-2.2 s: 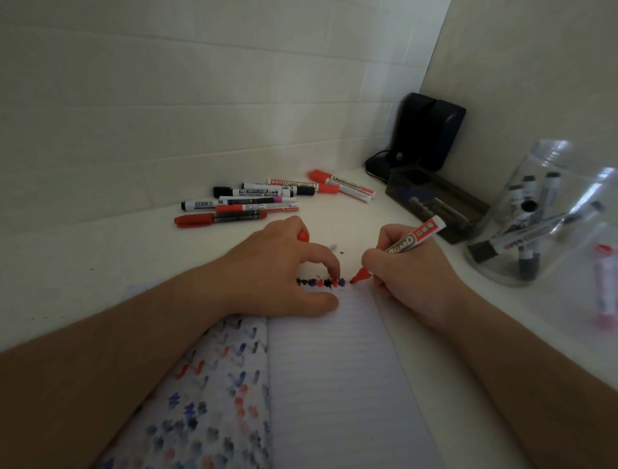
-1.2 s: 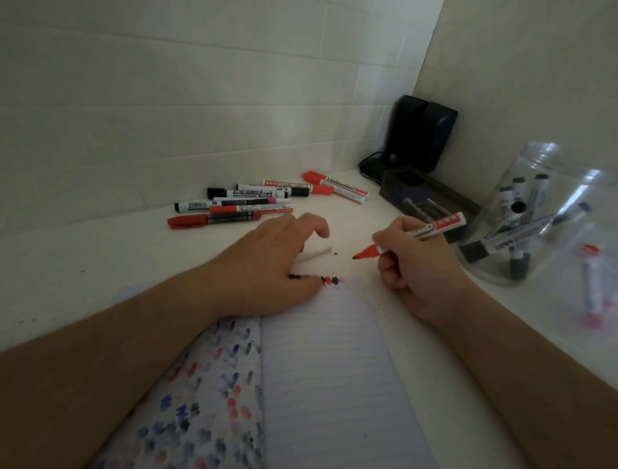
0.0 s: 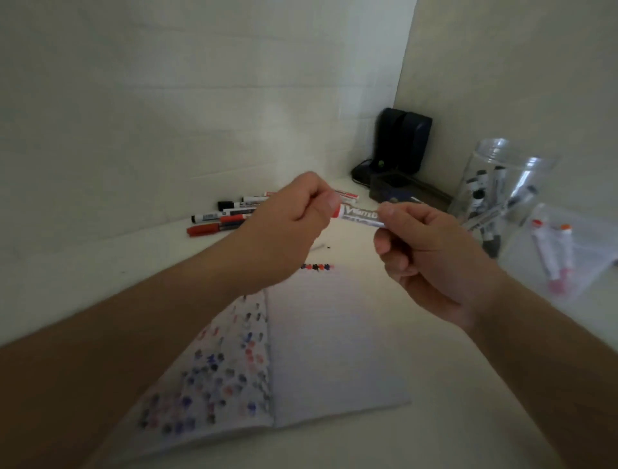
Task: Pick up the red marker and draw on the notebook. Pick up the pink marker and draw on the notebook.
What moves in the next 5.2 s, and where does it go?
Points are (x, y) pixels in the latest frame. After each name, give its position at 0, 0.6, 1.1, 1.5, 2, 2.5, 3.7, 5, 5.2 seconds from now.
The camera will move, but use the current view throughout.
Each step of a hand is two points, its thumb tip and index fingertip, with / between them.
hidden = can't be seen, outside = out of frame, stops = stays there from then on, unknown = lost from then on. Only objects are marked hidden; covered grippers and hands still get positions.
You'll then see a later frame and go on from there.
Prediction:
red whiteboard marker: (357, 215) outside hidden hidden hidden hidden hidden hidden hidden
thin white and pink marker: (317, 249) hidden hidden hidden (300, 245) (342, 223) (380, 232) (379, 235) (398, 221)
left hand: (337, 193)/(337, 217) outside outside (445, 249)/(480, 234) (284, 245)/(279, 249) (309, 224)/(325, 221) (327, 290)/(324, 262) (326, 291)/(326, 262) (310, 257)/(317, 241)
right hand: (382, 210)/(373, 222) outside outside (508, 267)/(511, 252) (330, 222)/(324, 219) (323, 203)/(297, 206) (346, 250)/(357, 253) (348, 252)/(360, 252) (357, 232)/(371, 234)

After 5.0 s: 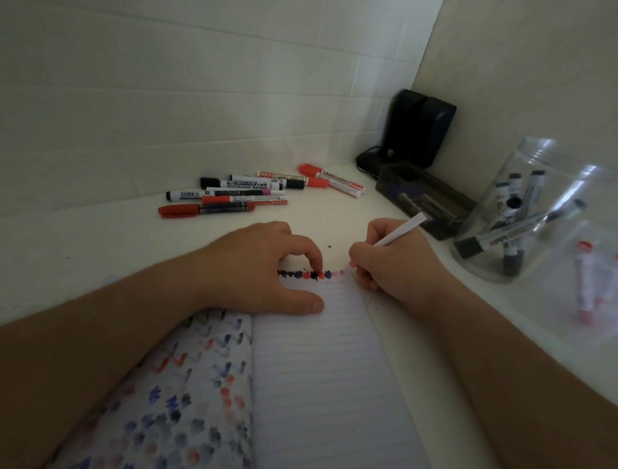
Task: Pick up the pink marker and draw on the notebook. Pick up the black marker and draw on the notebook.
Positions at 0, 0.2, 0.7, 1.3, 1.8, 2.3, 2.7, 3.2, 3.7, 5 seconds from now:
thin white and pink marker: (390, 238) (415, 224) (363, 232) (348, 234) (335, 225) (431, 234) outside outside hidden hidden
black marker with red cap: (207, 209) (207, 209) (207, 209) (207, 209) (207, 209) (207, 209) (207, 209) (207, 209) (207, 209) (336, 219)
left hand: (326, 304)/(327, 266) (308, 258)/(319, 240) (297, 238)/(305, 233) (303, 242)/(310, 236) (297, 222)/(309, 222) (405, 221)/(408, 232) outside outside outside (308, 227)/(331, 200)
right hand: (352, 255)/(369, 257) (365, 232)/(385, 237) (371, 233)/(350, 232) (352, 225)/(350, 232) (339, 221)/(336, 227) (437, 225)/(450, 237) outside outside outside (308, 184)/(285, 205)

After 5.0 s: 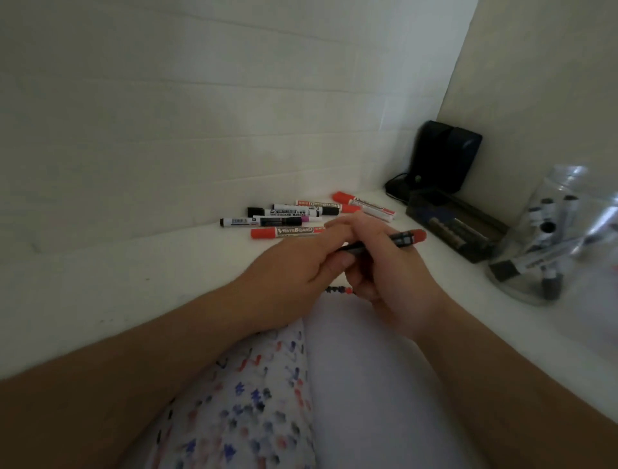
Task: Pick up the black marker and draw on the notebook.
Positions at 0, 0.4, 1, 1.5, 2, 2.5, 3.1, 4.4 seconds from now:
black marker with red cap: (375, 245) (440, 256) (423, 266) (426, 266) (425, 267) (411, 252) (375, 258) hidden
left hand: (354, 253)/(373, 229) (363, 302)/(352, 267) (367, 309)/(364, 284) (368, 311)/(364, 285) (367, 312)/(365, 283) (335, 266)/(339, 254) (351, 266)/(352, 265) outside
right hand: (352, 215)/(333, 233) (395, 260)/(403, 269) (387, 276)/(401, 283) (393, 278)/(409, 282) (389, 277)/(407, 282) (428, 251)/(390, 246) (397, 258)/(385, 258) outside

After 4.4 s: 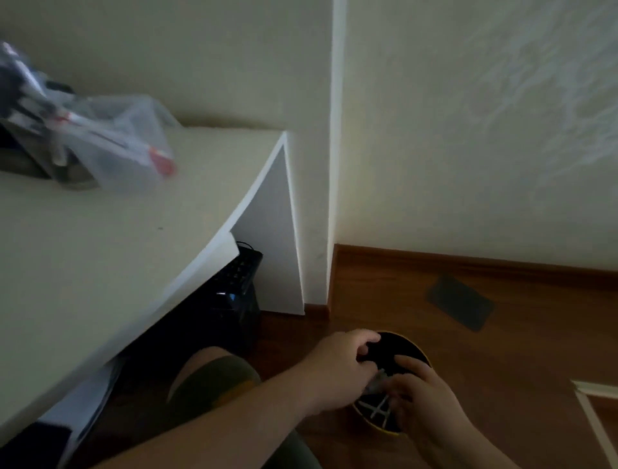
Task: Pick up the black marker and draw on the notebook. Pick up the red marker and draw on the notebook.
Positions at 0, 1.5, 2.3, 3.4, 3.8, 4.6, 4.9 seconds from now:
left hand: (377, 357)/(383, 325) outside outside outside outside outside outside
right hand: (388, 382)/(389, 360) outside outside outside outside outside outside

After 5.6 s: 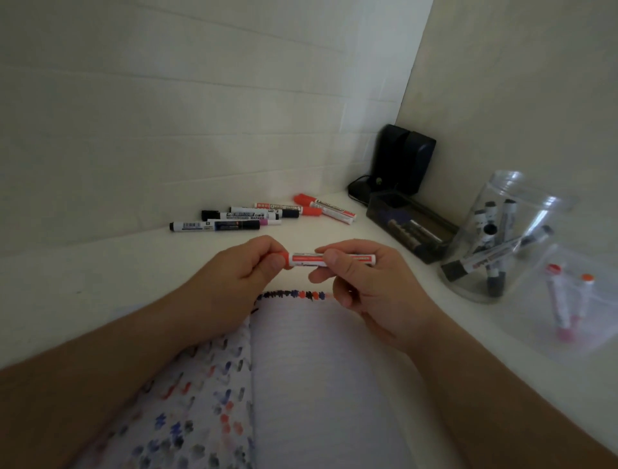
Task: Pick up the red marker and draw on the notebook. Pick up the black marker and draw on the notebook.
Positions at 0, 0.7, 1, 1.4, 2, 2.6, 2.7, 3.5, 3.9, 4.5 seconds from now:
red whiteboard marker: (319, 259) (506, 266) outside (582, 282) (582, 282) (582, 282) (582, 282) hidden hidden hidden
white marker with black cap: (215, 225) (215, 225) (215, 225) (220, 225) (224, 242) (351, 250) (344, 251) (332, 265) (349, 260) (319, 274)
left hand: (280, 254)/(291, 267) (309, 304)/(325, 284) (304, 299)/(315, 300) (212, 248)/(217, 226) (218, 242)/(213, 242) (316, 291)/(307, 235) (311, 279)/(310, 250) (299, 274)/(306, 256) (273, 326)/(260, 295) (270, 327)/(258, 296)
right hand: (331, 254)/(318, 254) (520, 250)/(515, 264) outside (458, 252)/(472, 213) (324, 257)/(320, 231) (324, 230)/(308, 245) (314, 236)/(310, 234) (305, 252)/(298, 245) (310, 254)/(313, 258) (280, 283)/(294, 288)

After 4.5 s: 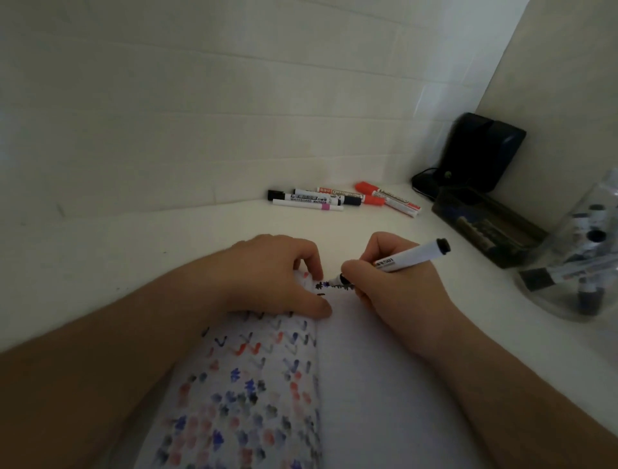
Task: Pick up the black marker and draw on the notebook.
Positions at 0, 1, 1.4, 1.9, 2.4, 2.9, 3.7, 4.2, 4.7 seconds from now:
white marker with black cap: (391, 263) (375, 266) (373, 267) (376, 265) (424, 241) (416, 242) (374, 240) (375, 239) outside
left hand: (334, 310)/(322, 278) (336, 312)/(322, 278) (336, 311)/(323, 277) (336, 312)/(324, 276) (319, 234)/(321, 215) (329, 240)/(342, 224) (324, 205)/(326, 233) (331, 208)/(334, 234) outside
right hand: (346, 268)/(360, 275) (342, 276)/(359, 282) (340, 278)/(354, 284) (343, 275)/(357, 281) (406, 235)/(398, 234) (408, 237)/(389, 235) (401, 231)/(374, 237) (403, 232)/(387, 230) outside

